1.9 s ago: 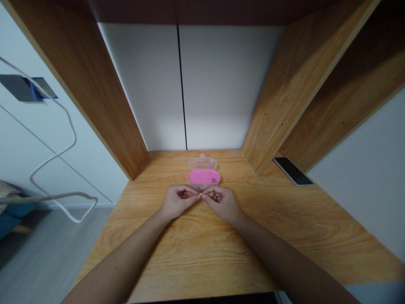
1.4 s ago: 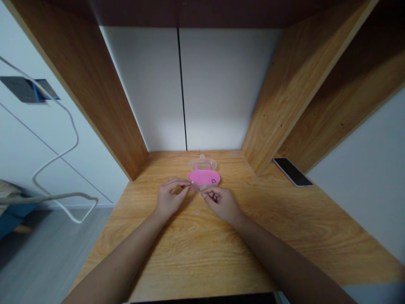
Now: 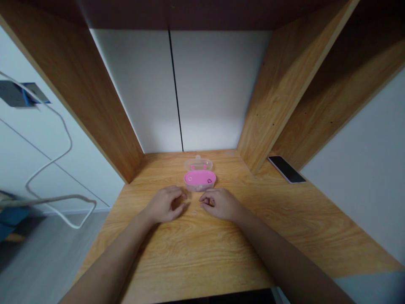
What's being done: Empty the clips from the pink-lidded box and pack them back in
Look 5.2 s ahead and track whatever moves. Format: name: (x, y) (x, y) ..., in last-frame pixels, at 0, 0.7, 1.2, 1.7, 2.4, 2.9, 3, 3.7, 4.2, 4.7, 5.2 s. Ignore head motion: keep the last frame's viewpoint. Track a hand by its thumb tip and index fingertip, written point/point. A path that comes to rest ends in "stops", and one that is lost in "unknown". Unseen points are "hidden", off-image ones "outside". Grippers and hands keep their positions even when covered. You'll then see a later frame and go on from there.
small pink ring clip: (194, 212) hidden hidden hidden (194, 207) (194, 206) (194, 206) (193, 205) (195, 202) (194, 201) (186, 189)
left hand: (185, 204)/(187, 200) (188, 210)/(191, 203) (187, 214)/(192, 208) (188, 214)/(193, 212) (191, 209)/(194, 209) (189, 209)/(195, 206) (189, 208)/(194, 207) (191, 206)/(191, 208) (194, 204)/(196, 204) (194, 202)/(194, 200) (187, 191)/(185, 187)
right hand: (204, 204)/(201, 203) (196, 216)/(194, 211) (198, 215)/(197, 215) (199, 215)/(197, 216) (198, 211)/(196, 211) (199, 211)/(197, 211) (199, 211)/(197, 211) (198, 209)/(196, 209) (196, 205)/(196, 204) (198, 202)/(197, 199) (204, 188)/(202, 186)

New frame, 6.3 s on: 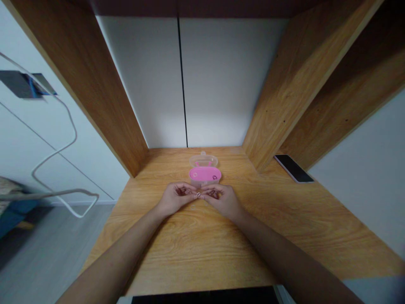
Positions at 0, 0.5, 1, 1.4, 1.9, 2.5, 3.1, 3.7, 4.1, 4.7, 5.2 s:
small pink ring clip: (199, 194) (198, 196) (198, 198) (199, 198) (199, 196) (200, 196) (212, 176) (212, 177) (218, 173) (213, 174) (212, 175)
left hand: (199, 197)/(197, 192) (200, 199)/(198, 194) (200, 200)/(197, 191) (200, 200)/(197, 193) (200, 200)/(199, 199) (200, 199)/(200, 199) (199, 200)/(199, 199) (198, 198)/(198, 199) (195, 199)/(197, 199) (195, 201)/(197, 202) (194, 201)/(197, 203)
right hand: (200, 195)/(200, 190) (200, 197)/(199, 192) (200, 198)/(198, 198) (200, 199)/(200, 199) (201, 198)/(202, 199) (201, 196)/(202, 197) (214, 178)/(213, 179) (213, 177)/(212, 178) (219, 174)/(216, 177) (215, 179)/(211, 179) (216, 181)/(210, 178)

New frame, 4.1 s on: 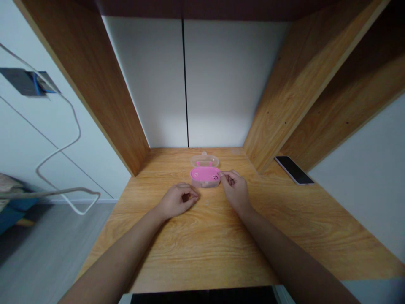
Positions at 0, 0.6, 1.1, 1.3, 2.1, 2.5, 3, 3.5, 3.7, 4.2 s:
small pink ring clip: (219, 173) (214, 174) (213, 175) (213, 175) (212, 173) (210, 175) stops
left hand: (197, 199)/(198, 199) (196, 200)/(198, 202) (195, 200)/(198, 203) (194, 202)/(198, 202) (193, 204)/(195, 204) (192, 204)/(194, 206) (191, 207)/(194, 208) (192, 206)/(194, 206) (191, 207)/(193, 207) (195, 201)/(195, 202)
right hand: (220, 174)/(217, 178) (217, 179)/(213, 179) (217, 181)/(211, 178) (217, 181)/(212, 177) (216, 181)/(210, 176) (215, 182)/(209, 178) (209, 202)/(203, 202) (207, 201)/(206, 203) (208, 198)/(205, 199) (208, 196)/(202, 196)

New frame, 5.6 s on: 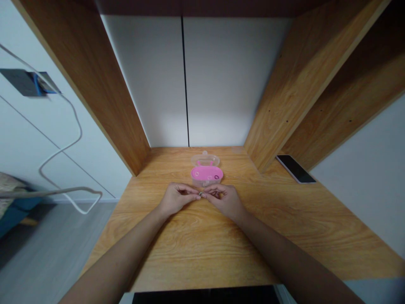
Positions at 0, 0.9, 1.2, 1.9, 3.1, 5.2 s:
small pale blue-green ring clip: (201, 194) (209, 183) (212, 171) (210, 170) (209, 171) hidden
left hand: (201, 197)/(199, 194) (202, 196)/(199, 192) (202, 197)/(199, 192) (199, 191)/(197, 188) (195, 189)/(190, 169) (195, 188)/(197, 173)
right hand: (203, 195)/(202, 193) (212, 185)/(209, 185) (214, 171)/(213, 174) (220, 162)/(218, 160) (213, 186)/(225, 156) (208, 188)/(214, 166)

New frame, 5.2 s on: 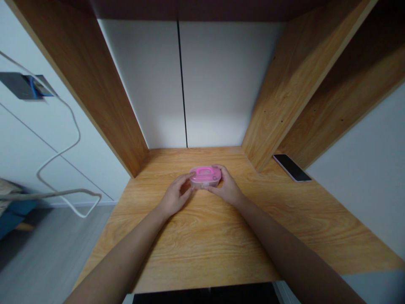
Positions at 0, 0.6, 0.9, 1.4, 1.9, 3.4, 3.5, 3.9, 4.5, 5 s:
clear plastic box with pink lid: (206, 177) (206, 177) (206, 177) (205, 177) (223, 164) (251, 162) stops
left hand: (194, 188)/(195, 174) (195, 188)/(196, 173) (195, 190)/(196, 172) (193, 190)/(193, 171) (192, 189)/(189, 171) (191, 189)/(194, 177) (191, 189)/(194, 179) (191, 191)/(189, 183) stops
right hand: (206, 188)/(212, 166) (204, 187)/(211, 168) (205, 187)/(210, 166) (210, 186)/(209, 166) (222, 171)/(233, 157) (239, 167)/(259, 153) (230, 171)/(243, 153) (213, 189)/(210, 179) stops

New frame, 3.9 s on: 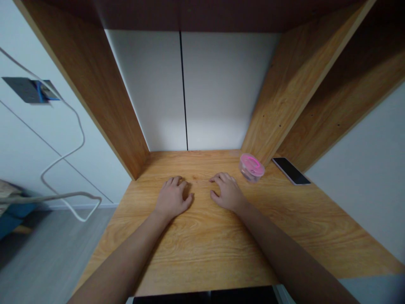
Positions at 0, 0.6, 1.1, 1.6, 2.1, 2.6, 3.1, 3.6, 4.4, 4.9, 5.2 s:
clear plastic box with pink lid: (252, 167) (252, 167) (252, 167) (252, 167) (252, 167) (250, 165) (251, 166) (210, 174) (199, 188) stops
left hand: (192, 194)/(189, 186) (192, 195)/(190, 186) (192, 195)/(189, 187) (192, 195)/(188, 187) (192, 195)/(188, 187) (192, 194)/(187, 187) (191, 195)/(189, 188) (193, 191)/(187, 174) (198, 203)/(194, 177) (199, 201)/(195, 180) (199, 199)/(197, 180)
right hand: (213, 191)/(210, 181) (212, 193)/(210, 185) (212, 193)/(210, 184) (212, 193)/(211, 185) (232, 173)/(229, 168) (247, 171)/(255, 162) (249, 170)/(256, 163) (217, 180)/(216, 171) (202, 202)/(195, 196) (205, 199)/(194, 198) (204, 198)/(193, 193)

